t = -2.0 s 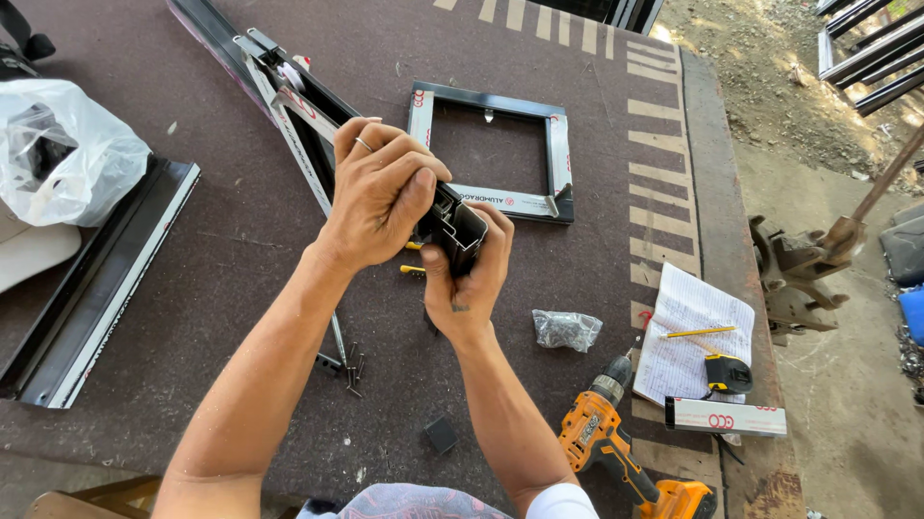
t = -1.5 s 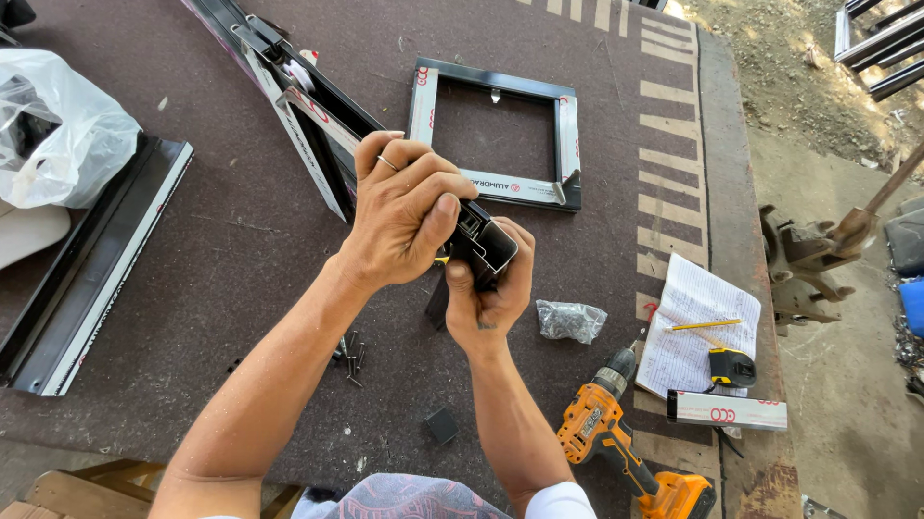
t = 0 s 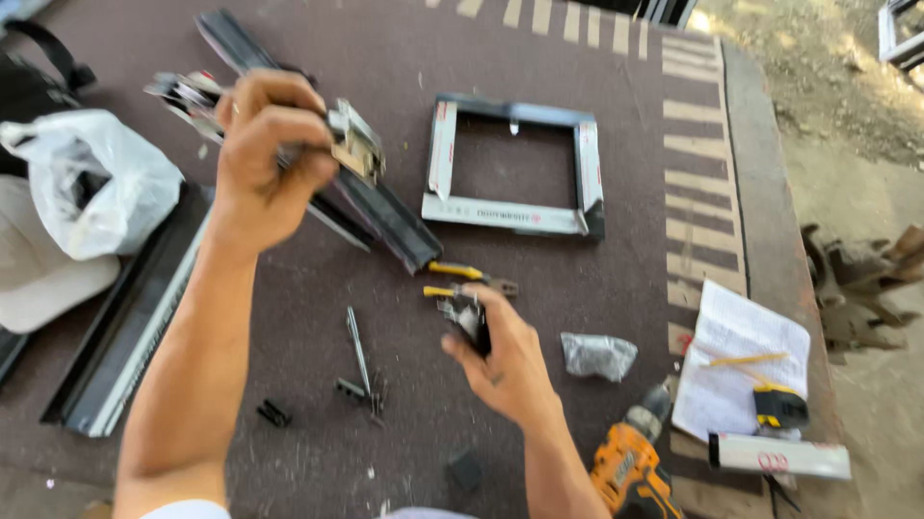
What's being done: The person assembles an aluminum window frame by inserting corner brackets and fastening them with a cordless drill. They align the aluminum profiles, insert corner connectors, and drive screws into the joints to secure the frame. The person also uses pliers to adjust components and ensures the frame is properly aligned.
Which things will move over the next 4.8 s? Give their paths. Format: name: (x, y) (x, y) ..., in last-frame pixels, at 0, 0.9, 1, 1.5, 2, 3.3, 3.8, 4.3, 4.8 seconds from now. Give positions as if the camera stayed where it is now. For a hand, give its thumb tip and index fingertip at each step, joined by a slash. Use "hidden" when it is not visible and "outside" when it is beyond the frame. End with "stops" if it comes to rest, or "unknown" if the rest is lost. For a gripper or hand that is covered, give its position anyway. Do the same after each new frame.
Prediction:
long black aluminum frame assembly with rollers: (253, 115) (296, 131) (300, 128) (307, 144) (313, 152) (423, 195) (355, 145) (346, 144) (346, 146)
short black aluminum profile with white film: (474, 329) (459, 319) (459, 319) (504, 355) (477, 300) (552, 319) stops
orange cordless drill: (630, 461) (630, 461) (630, 461) (630, 461) (630, 461) (630, 461) (651, 474) (604, 451) (590, 443)
left hand: (382, 158)/(368, 138) (388, 215)/(372, 196) (396, 221)/(380, 198) (416, 242)/(391, 199) (428, 266)/(425, 223) (446, 237)/(446, 216) (440, 246)/(443, 218) (439, 252)/(440, 222) (440, 259)/(445, 226)
right hand: (444, 330)/(472, 276) (428, 327)/(450, 288) (428, 329)/(450, 289) (461, 323)/(480, 294) (456, 258)/(475, 217) (661, 498)/(677, 423) (615, 479)/(690, 444) (562, 460)/(627, 413) (551, 460)/(605, 407)

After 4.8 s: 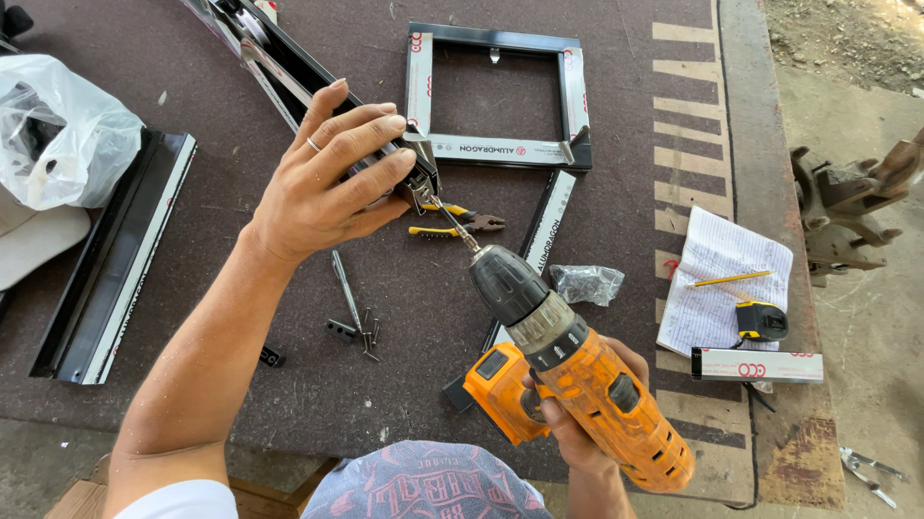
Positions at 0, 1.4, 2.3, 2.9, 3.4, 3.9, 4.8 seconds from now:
long black aluminum frame assembly with rollers: (300, 84) (311, 90) (304, 89) (293, 84) (291, 98) (286, 100) (296, 81)
orange cordless drill: (585, 378) (592, 374) (592, 370) (583, 372) (560, 367) (562, 354) (557, 345)
left hand: (419, 205)/(418, 165) (421, 201)/(409, 168) (419, 196)/(417, 178) (392, 188)/(392, 176) (364, 198)/(346, 180) (362, 197)/(355, 186) (408, 223)/(382, 174)
right hand: (545, 396)/(597, 341) (548, 408)/(595, 341) (543, 400)/(600, 335) (539, 403)/(597, 341) (522, 403)/(570, 339) (525, 392)/(561, 331) (520, 389)/(520, 336)

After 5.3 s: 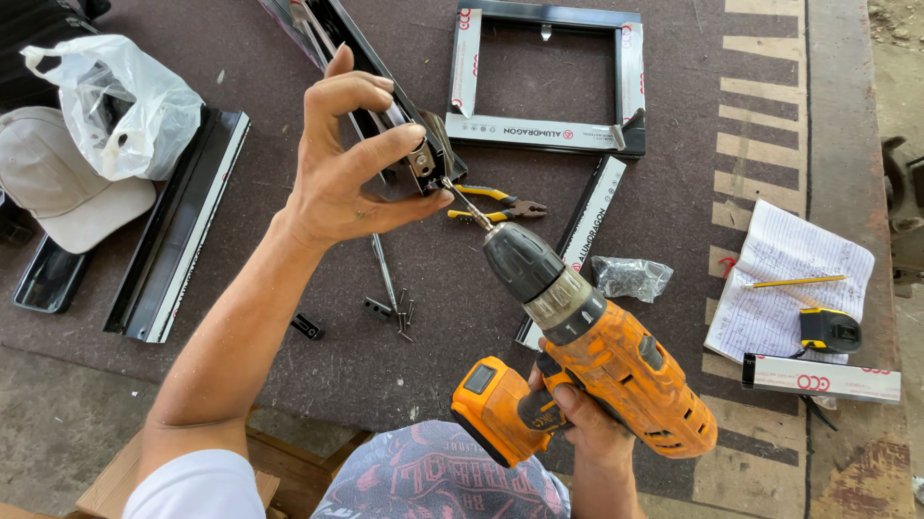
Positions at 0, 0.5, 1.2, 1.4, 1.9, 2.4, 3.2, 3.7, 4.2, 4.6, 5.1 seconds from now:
long black aluminum frame assembly with rollers: (357, 61) (350, 60) (369, 58) (366, 62) (356, 65) (346, 63) (364, 96) (378, 104) (379, 103) (372, 104) (359, 99)
orange cordless drill: (606, 349) (603, 345) (591, 345) (586, 348) (588, 343) (546, 375) (628, 462) (636, 473) (637, 473) (637, 452) (612, 444)
left hand: (445, 204)/(421, 148) (436, 190)/(399, 135) (440, 197)/(421, 165) (438, 197)/(419, 166) (432, 190)/(427, 120) (426, 154)/(399, 103) (462, 222)/(443, 200) (466, 224)/(449, 209) (471, 232)/(452, 214) (467, 239)/(452, 211) (462, 211)/(432, 160)
right hand: (562, 391)/(569, 336) (559, 384)/(559, 334) (546, 380)/(550, 331) (538, 380)/(563, 328) (544, 373)/(562, 327) (538, 397)/(560, 345) (624, 430)/(639, 425) (630, 442)/(643, 439) (608, 427)/(638, 420) (636, 438)/(643, 413) (614, 455)/(631, 426)

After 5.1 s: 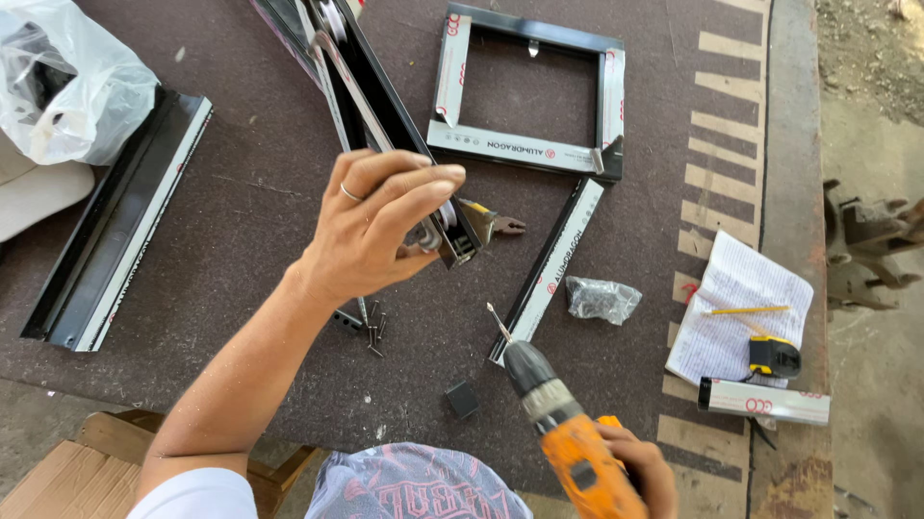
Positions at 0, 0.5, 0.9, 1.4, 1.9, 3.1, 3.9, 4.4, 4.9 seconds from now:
long black aluminum frame assembly with rollers: (372, 108) (398, 140) (430, 145) (388, 87) (376, 46) (375, 53) (416, 156) (386, 161) (394, 101)
short black aluminum profile with white film: (549, 271) (549, 271) (549, 271) (550, 262) (517, 290) (488, 249) (503, 238) (487, 234) (490, 253)
orange cordless drill: (580, 454) (616, 405) (600, 395) stops
small black plastic corner connector: (348, 320) (348, 320) (348, 320) (348, 320) hidden hidden hidden hidden (612, 303)
left hand: (468, 232)/(454, 186) (429, 210)/(442, 172) (450, 203)/(476, 181) (479, 194)/(488, 167) (462, 167)/(476, 99) (468, 181)/(509, 122) (505, 249)/(485, 148) (496, 246)/(471, 149) (529, 272)/(501, 167)
right hand: (591, 472)/(608, 444) (609, 420)/(649, 392) (585, 336)/(571, 300) (536, 242)/(597, 206) (504, 329)/(530, 264) (472, 276)/(493, 226) (395, 321)/(399, 302) (352, 333)/(344, 317) (596, 351)/(631, 296)

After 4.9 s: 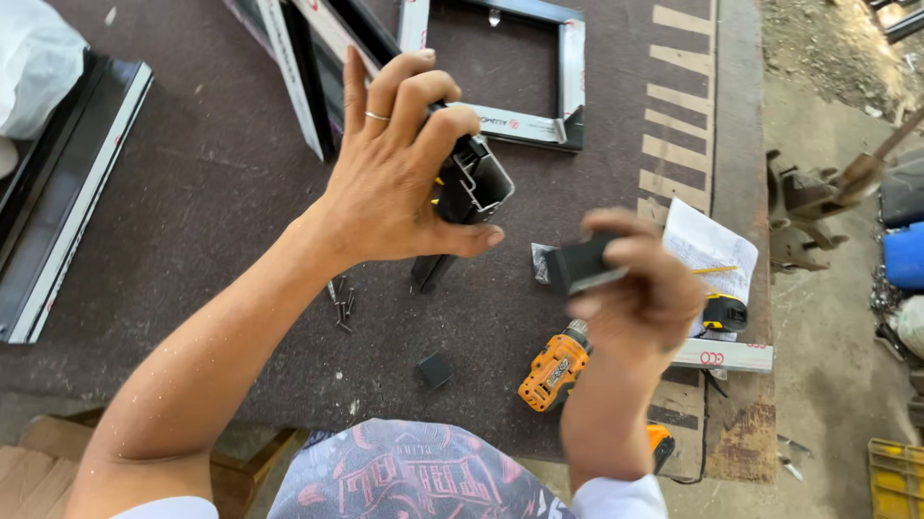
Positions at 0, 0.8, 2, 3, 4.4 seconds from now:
long black aluminum frame assembly with rollers: (354, 43) (352, 15) (381, 127) (382, 25) (359, 5)
short black aluminum profile with white film: (455, 223) (465, 231) (430, 190) (480, 217) (479, 230)
orange cordless drill: (556, 372) (556, 372) (556, 372) (556, 372) (626, 393)
small black plastic corner connector: (585, 265) (481, 178) (487, 148) (483, 161) (497, 181)
left hand: (500, 237)/(472, 124) (486, 229)/(495, 131) (470, 213)/(479, 115) (479, 247)/(494, 134) (475, 236)/(480, 154)
right hand: (575, 310)/(610, 253) (489, 186)/(485, 156) (357, 289)/(342, 276) (499, 219)/(508, 211) (604, 414)/(634, 387)

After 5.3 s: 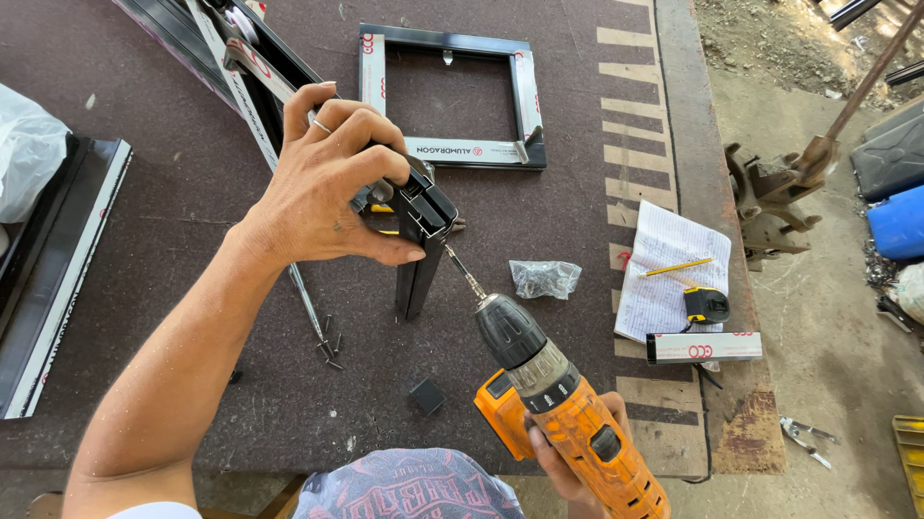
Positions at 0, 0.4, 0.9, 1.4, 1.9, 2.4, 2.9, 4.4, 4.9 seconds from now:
long black aluminum frame assembly with rollers: (282, 79) (279, 81) (278, 74) (282, 77) (271, 77) (270, 80) (307, 102) (282, 100) (272, 97)
short black aluminum profile with white film: (419, 267) (418, 269) (413, 267) (413, 261) (408, 261) (404, 261) (402, 264) (385, 269) (384, 270)
orange cordless drill: (575, 421) (579, 419) (577, 412) (588, 411) (583, 403) (577, 406) (571, 407) (514, 418) (510, 413)
small black plastic corner connector: (432, 209) (433, 208) (431, 207) (433, 211) (431, 215) (431, 216) (427, 221) (378, 223) (378, 222)
left hand: (422, 271)/(403, 191) (424, 267)/(403, 192) (420, 264)/(401, 190) (431, 271)/(402, 192) (429, 266)/(396, 196) (430, 265)/(399, 196) (291, 124)/(280, 131) (326, 121)/(336, 134) (324, 124)/(334, 133)
right hand: (539, 427)/(576, 406) (539, 422)/(573, 401) (536, 418)/(577, 395) (554, 422)/(594, 393) (545, 410)/(573, 379) (546, 410)/(580, 378) (542, 414)/(582, 384) (526, 396)/(530, 381) (520, 417)/(529, 375)

